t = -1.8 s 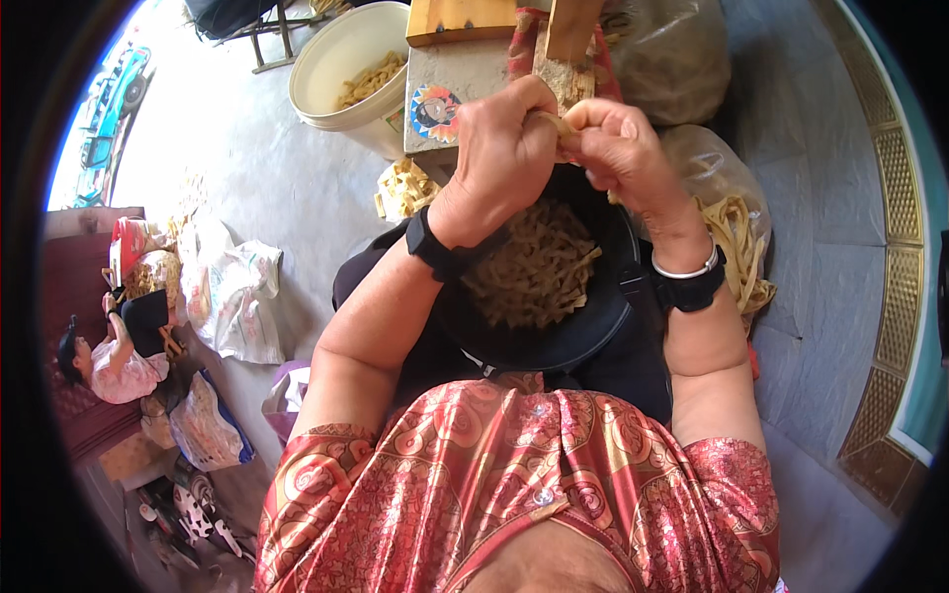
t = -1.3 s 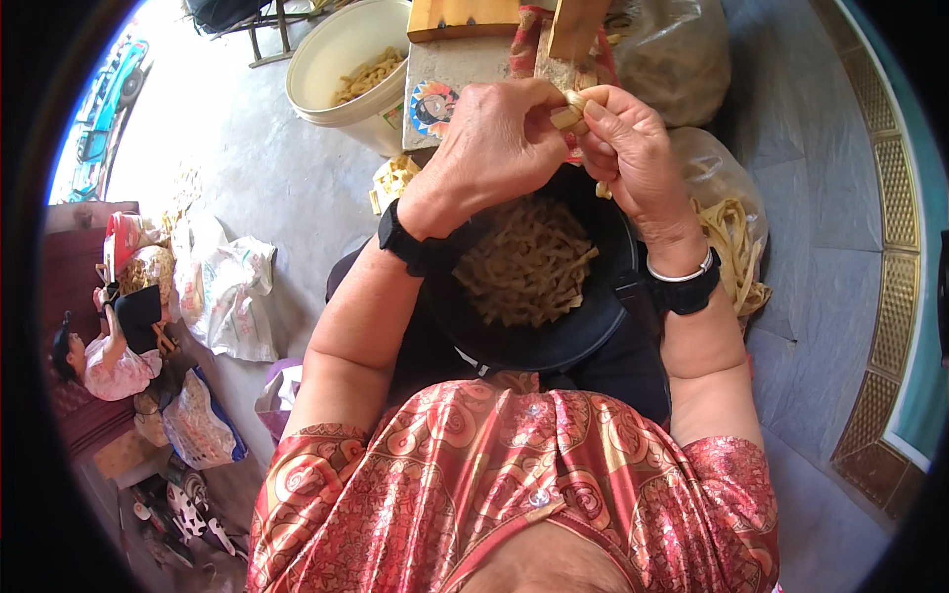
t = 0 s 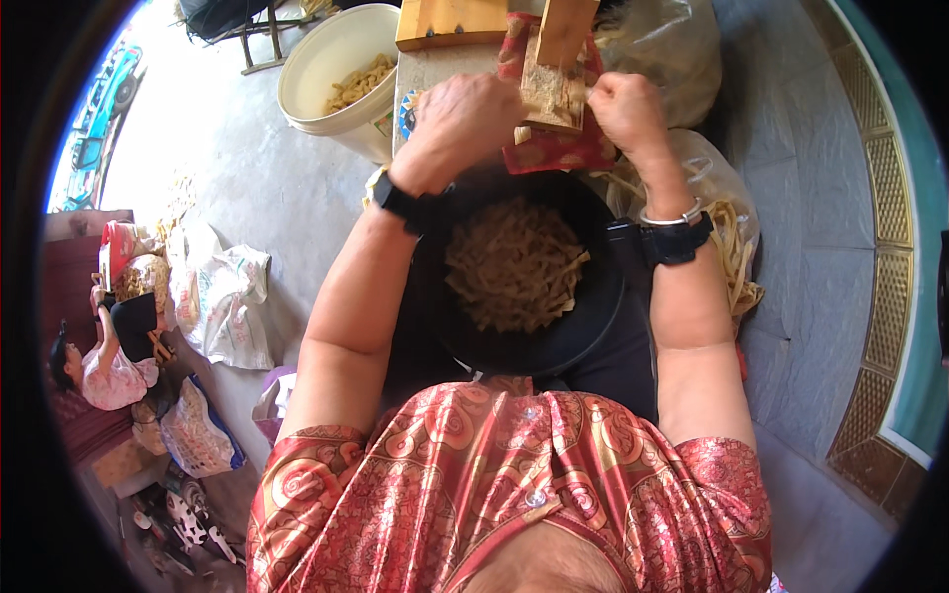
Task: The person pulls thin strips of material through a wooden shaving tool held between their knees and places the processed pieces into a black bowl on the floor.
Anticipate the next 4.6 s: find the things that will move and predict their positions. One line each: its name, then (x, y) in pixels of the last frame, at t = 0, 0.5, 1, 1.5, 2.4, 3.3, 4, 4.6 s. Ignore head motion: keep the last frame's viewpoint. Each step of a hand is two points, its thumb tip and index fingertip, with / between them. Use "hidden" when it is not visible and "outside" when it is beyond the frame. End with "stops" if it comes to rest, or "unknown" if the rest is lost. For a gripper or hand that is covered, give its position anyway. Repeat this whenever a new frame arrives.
long pale yellow strip: (584, 95) (509, 131) (560, 91) (554, 139) (557, 120) (574, 90) (523, 108) (560, 148)
left hand: (533, 116)/(508, 115) (423, 38)/(469, 47) (539, 111)/(556, 91) (532, 124)/(527, 131) (506, 93)/(486, 138) (531, 111)/(505, 111) (441, 50)/(485, 47) (530, 127)/(547, 119)
right hand: (582, 83)/(591, 94) (529, 128)/(521, 159) (552, 115)/(540, 122) (562, 125)/(556, 133) (604, 118)/(591, 129) (588, 84)/(590, 89) (553, 115)/(527, 137) (565, 124)/(575, 154)

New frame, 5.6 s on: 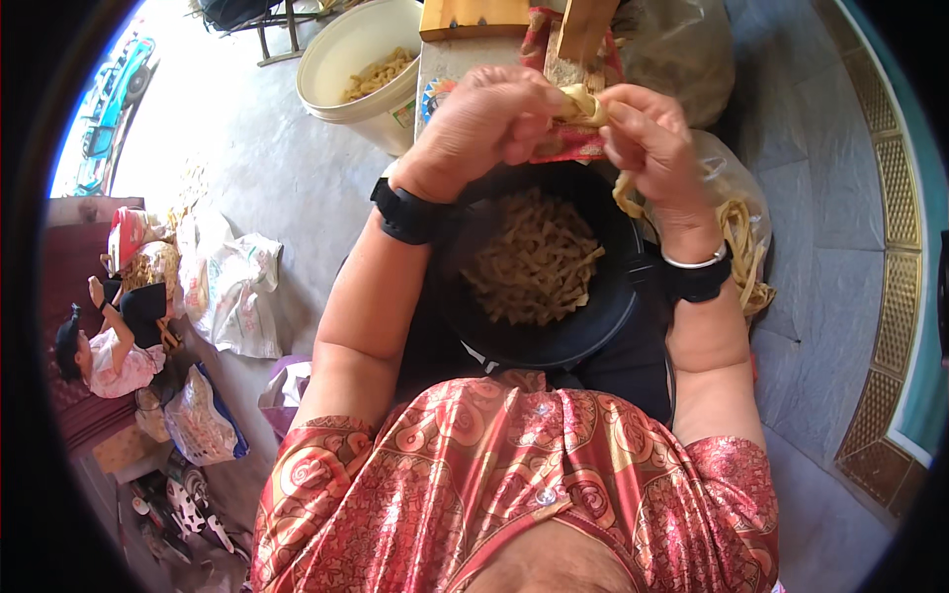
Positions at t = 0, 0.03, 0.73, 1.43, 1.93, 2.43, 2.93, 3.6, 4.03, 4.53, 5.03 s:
long pale yellow strip: (583, 108) (582, 105) (587, 127) (604, 74) (536, 116) (584, 80) (575, 123) (582, 104) (587, 101) (589, 84) (580, 91)
left hand: (556, 87)/(539, 114) (542, 75)/(524, 104) (566, 141)/(558, 136) (555, 112)/(529, 111) (438, 26)/(477, 40) (571, 94)/(590, 74) (550, 105)/(558, 109) (569, 116)/(562, 106) (533, 84)/(519, 120) (560, 90)/(543, 90) (569, 123)/(545, 106)
right hand: (613, 103)/(601, 109) (622, 104)/(609, 111) (611, 116)/(614, 135) (614, 71)/(621, 87) (554, 112)/(544, 141) (576, 105)/(566, 103) (577, 126)/(574, 139) (601, 106)/(590, 101) (637, 103)/(625, 108) (611, 83)/(608, 98) (590, 80)/(577, 92)

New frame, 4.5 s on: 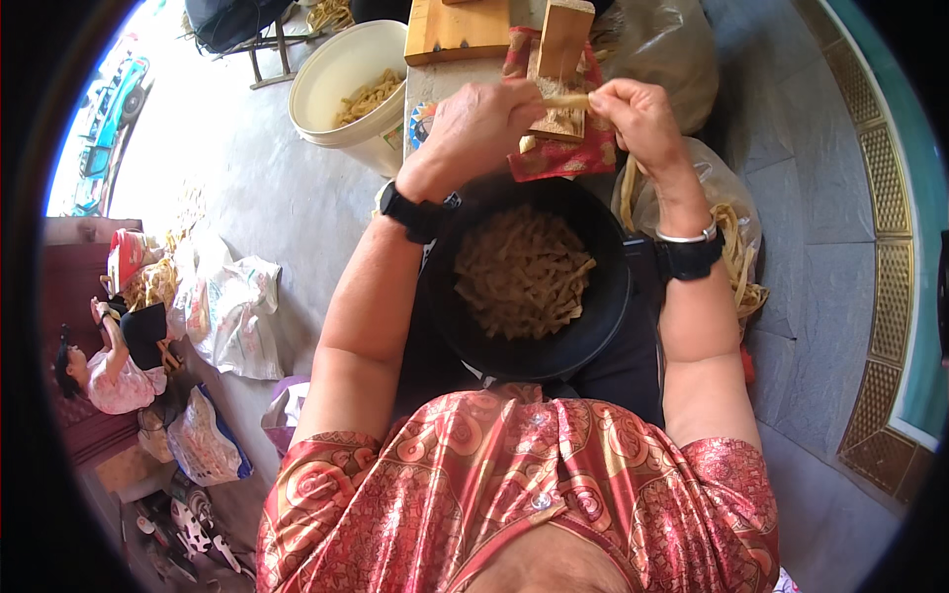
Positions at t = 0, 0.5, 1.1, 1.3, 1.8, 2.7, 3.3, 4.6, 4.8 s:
long pale yellow strip: (569, 101) (561, 108) (533, 113) (547, 116) (566, 153) (574, 127) (574, 149) (520, 144) (523, 130)
left hand: (541, 109)/(525, 109) (552, 140)/(529, 124) (486, 71)/(501, 73) (564, 111)/(572, 79) (536, 131)/(547, 135) (557, 123)/(551, 149) (563, 160)/(555, 152) (435, 43)/(476, 63) (421, 41)/(463, 50)
right hand: (591, 98)/(589, 113) (570, 96)/(558, 109) (562, 124)/(536, 134) (543, 128)/(536, 124) (570, 131)/(578, 153) (594, 100)/(582, 112) (584, 135)/(585, 150) (538, 143)/(544, 172) (568, 142)/(566, 173)

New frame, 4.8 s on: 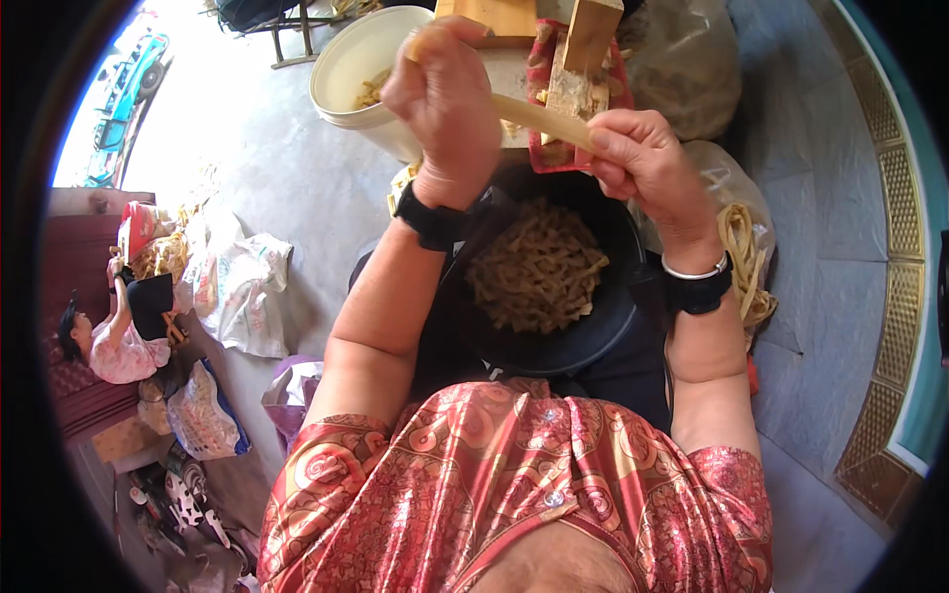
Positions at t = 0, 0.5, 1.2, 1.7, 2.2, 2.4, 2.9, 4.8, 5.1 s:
long pale yellow strip: (546, 120) (595, 100) (575, 143) (578, 114) (588, 136) (588, 134) (572, 85) (722, 201) (877, 177)
left hand: (450, 26)/(491, 39) (573, 111)/(593, 97) (552, 121)/(558, 124) (579, 128)/(562, 140) (550, 115)/(543, 116) (572, 152)/(564, 151) (549, 84)/(540, 82) unknown
right hand: (589, 135)/(585, 166) (579, 117)/(568, 125) (592, 132)/(579, 137) (597, 110)/(582, 121) (615, 127)/(607, 136) (612, 121)/(611, 133) (594, 84)/(600, 87) (792, 222)/(768, 225) unknown

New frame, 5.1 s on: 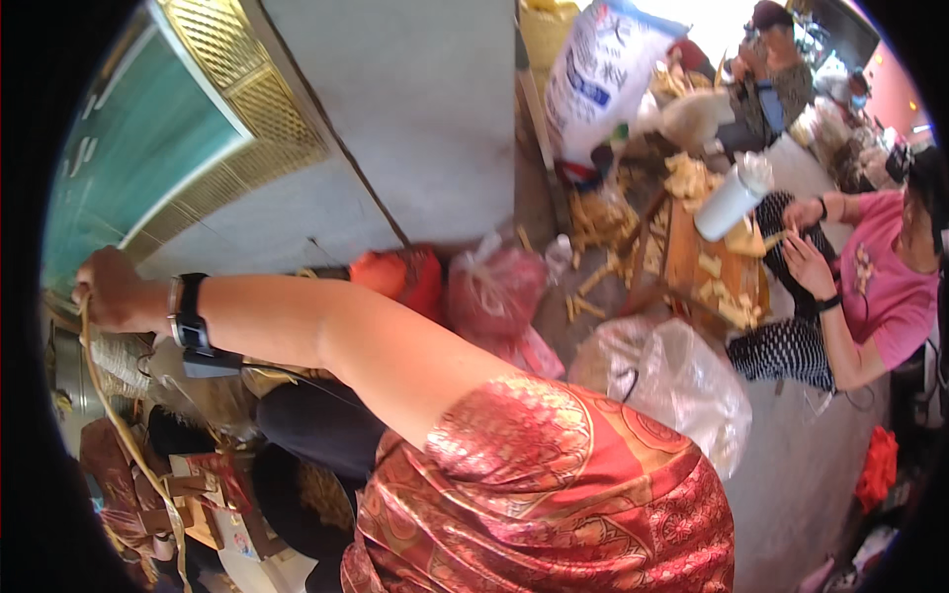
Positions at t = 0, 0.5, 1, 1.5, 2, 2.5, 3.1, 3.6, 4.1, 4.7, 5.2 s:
long pale yellow strip: (126, 430) (150, 401) (176, 384) (201, 404) (260, 499) (250, 460) (198, 453) (214, 500) (203, 508) (210, 489) (218, 491)
left hand: (155, 552)/(161, 549) (148, 500)/(154, 495) (138, 464)/(144, 458) (145, 470)/(150, 462) (183, 528)/(185, 523) (239, 511)/(246, 510) (186, 547)/(192, 534) (174, 525)/(178, 514) (194, 515)/(193, 508) (223, 501)/(220, 495) (219, 495)/(222, 493)
right hand: (94, 286)/(101, 290) (156, 274)/(161, 272) (209, 274)/(209, 272) (218, 300)/(231, 297) (257, 402)/(263, 392) (240, 410)/(246, 398) (124, 311)/(132, 300) (181, 504)/(196, 509) (204, 501)/(211, 510) (205, 487)/(215, 493) (214, 493)/(214, 489)

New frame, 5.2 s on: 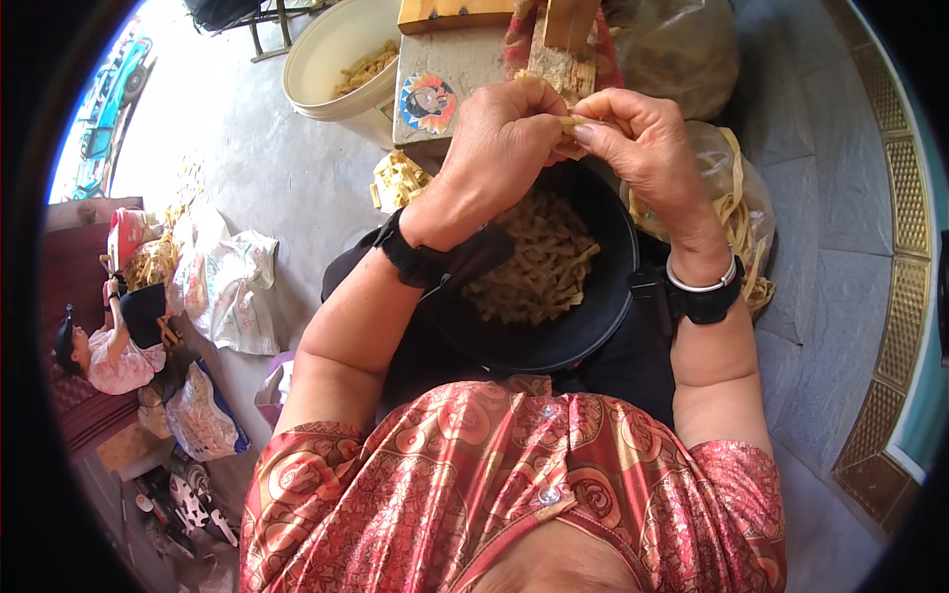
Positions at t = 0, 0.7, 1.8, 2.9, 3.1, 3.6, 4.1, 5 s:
long pale yellow strip: (572, 126) (594, 112) (573, 56) (544, 84) (532, 108) (547, 99) (576, 140) (582, 96)
left hand: (559, 121)/(561, 128) (556, 97)/(535, 125) (548, 58)/(538, 48) (583, 93)/(596, 115) (505, 42)/(555, 70) (562, 89)/(572, 56) (545, 116)/(555, 118) (541, 72)/(518, 109)
right hand: (575, 124)/(573, 113) (618, 97)/(595, 100) (597, 52)/(600, 66) (569, 82)/(554, 107) (559, 88)/(540, 115) (547, 110)/(527, 111) (580, 121)/(597, 142) (619, 100)/(605, 102)

